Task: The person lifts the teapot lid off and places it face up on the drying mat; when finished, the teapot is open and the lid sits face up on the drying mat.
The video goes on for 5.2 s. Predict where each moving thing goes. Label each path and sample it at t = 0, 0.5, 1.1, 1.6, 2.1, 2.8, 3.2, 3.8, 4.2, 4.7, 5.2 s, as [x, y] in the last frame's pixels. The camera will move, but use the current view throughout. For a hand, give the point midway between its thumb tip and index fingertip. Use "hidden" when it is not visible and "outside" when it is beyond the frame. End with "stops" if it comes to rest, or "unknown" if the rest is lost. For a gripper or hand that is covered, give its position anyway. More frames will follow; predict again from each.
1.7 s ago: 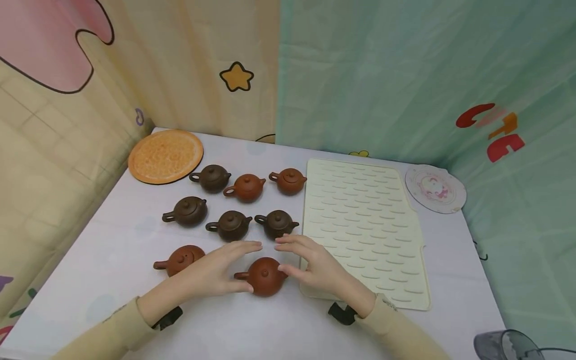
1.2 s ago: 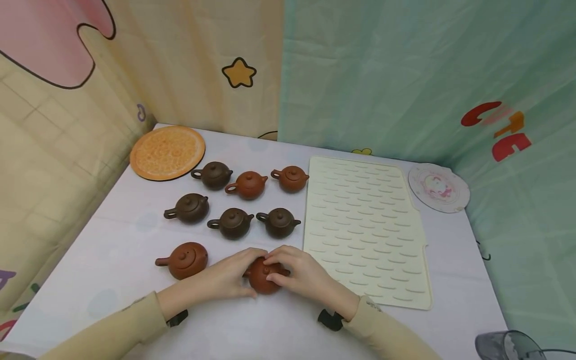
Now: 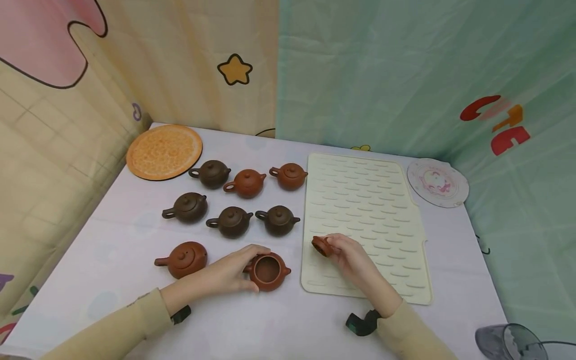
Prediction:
red clay teapot lid: [320, 246] [340, 253] [333, 249] [330, 249] [330, 241] stops
dark brown teapot lid: [280, 215] [280, 215] [280, 215] [280, 215] [280, 215] [280, 216] [282, 214] [320, 188] [334, 195] [331, 201] [329, 207]
left hand: [263, 272] [263, 272] [263, 272] [263, 273] [262, 223] [272, 217] stops
right hand: [322, 242] [339, 243] [332, 239] [330, 240] [318, 216] [274, 212] [275, 214] [320, 185] [334, 187] [332, 195] [330, 199]

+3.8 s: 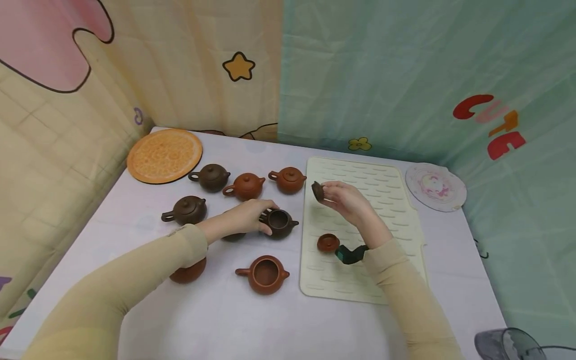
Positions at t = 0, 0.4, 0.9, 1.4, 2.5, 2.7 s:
dark brown teapot lid: [318, 191] [332, 198] [330, 204] [327, 210] stops
left hand: [273, 222] [273, 222] [273, 222] [273, 222] [276, 169] [278, 166]
right hand: [319, 188] [333, 191] [330, 198] [328, 202] [308, 166] [296, 163]

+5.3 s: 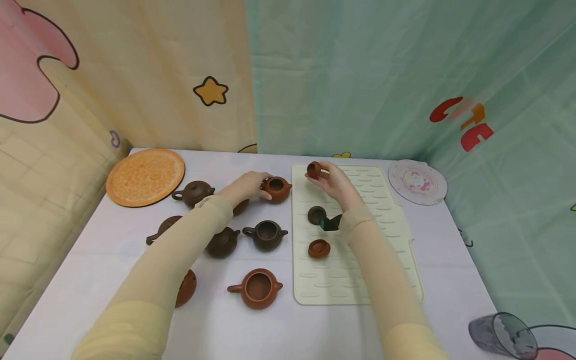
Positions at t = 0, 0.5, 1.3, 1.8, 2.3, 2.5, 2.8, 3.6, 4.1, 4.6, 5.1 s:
small red clay teapot lid: [314, 170] [317, 186] stops
dark brown teapot lid: [222, 237] [222, 237] [222, 237] [222, 237] [222, 237] [222, 237] [222, 237] [222, 234] [221, 236] [230, 219] [316, 205]
left hand: [269, 187] [270, 186] [270, 186] [267, 181] [227, 210] [211, 224] [204, 237] [214, 239] stops
right hand: [315, 162] [316, 180] [314, 184] [321, 177] [273, 192] [248, 206] [217, 229] [214, 234] [215, 233] [230, 216] [316, 197]

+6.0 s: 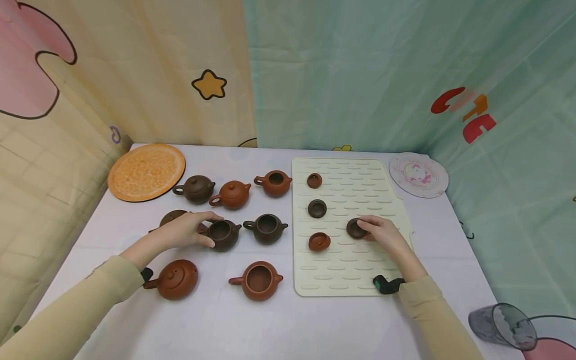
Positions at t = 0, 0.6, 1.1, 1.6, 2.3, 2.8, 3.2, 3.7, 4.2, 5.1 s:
red clay teapot lid: [233, 190] [233, 190] [233, 190] [231, 190] [231, 188] [257, 168] [333, 162] [348, 178] [352, 186] [349, 186]
left hand: [216, 233] [215, 220] [221, 190] stops
right hand: [357, 220] [359, 207] [273, 174] [227, 188] [227, 188] [258, 164] [334, 156] [351, 170] [354, 178] [353, 176]

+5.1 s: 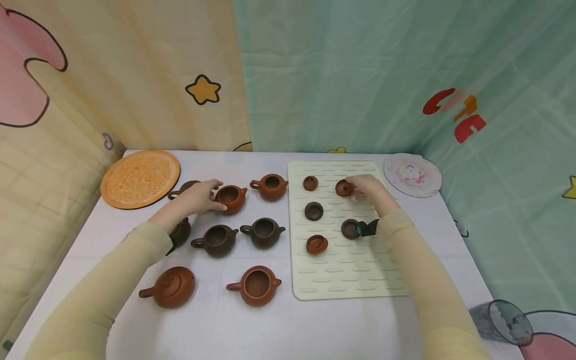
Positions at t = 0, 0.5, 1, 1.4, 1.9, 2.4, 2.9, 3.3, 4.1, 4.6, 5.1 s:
red clay teapot lid: [170, 284] [170, 284] [170, 284] [170, 282] [181, 275] [194, 267] [207, 259] [329, 221] [390, 240] [385, 242] [384, 243]
left hand: [221, 195] [181, 227] [168, 286] [168, 290] [167, 292] [168, 288] [169, 292] [169, 291] [170, 290] [170, 289] [161, 270]
right hand: [349, 177] [288, 182] [179, 254] [165, 285] [161, 285] [160, 284] [206, 255] [327, 217] [391, 234] [387, 235] [390, 221]

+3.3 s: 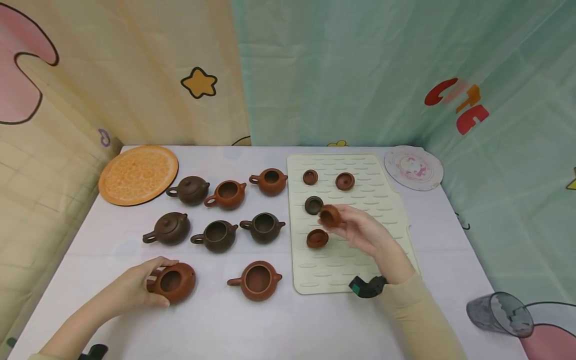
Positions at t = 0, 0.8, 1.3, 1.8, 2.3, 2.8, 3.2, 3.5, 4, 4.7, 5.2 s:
red clay teapot lid: [329, 216] [391, 234] [386, 236] stops
dark brown teapot lid: [168, 224] [168, 224] [168, 224] [168, 224] [168, 224] [168, 224] [165, 223] [163, 224] [185, 208] [219, 184] [342, 182]
left hand: [169, 288] [170, 287] [170, 286] [161, 267] [145, 220] [161, 225] [161, 228] stops
right hand: [328, 212] [393, 228] [388, 229] [391, 215] [281, 182] [171, 206] [157, 221] [161, 221] [162, 223] [218, 177] [339, 170]

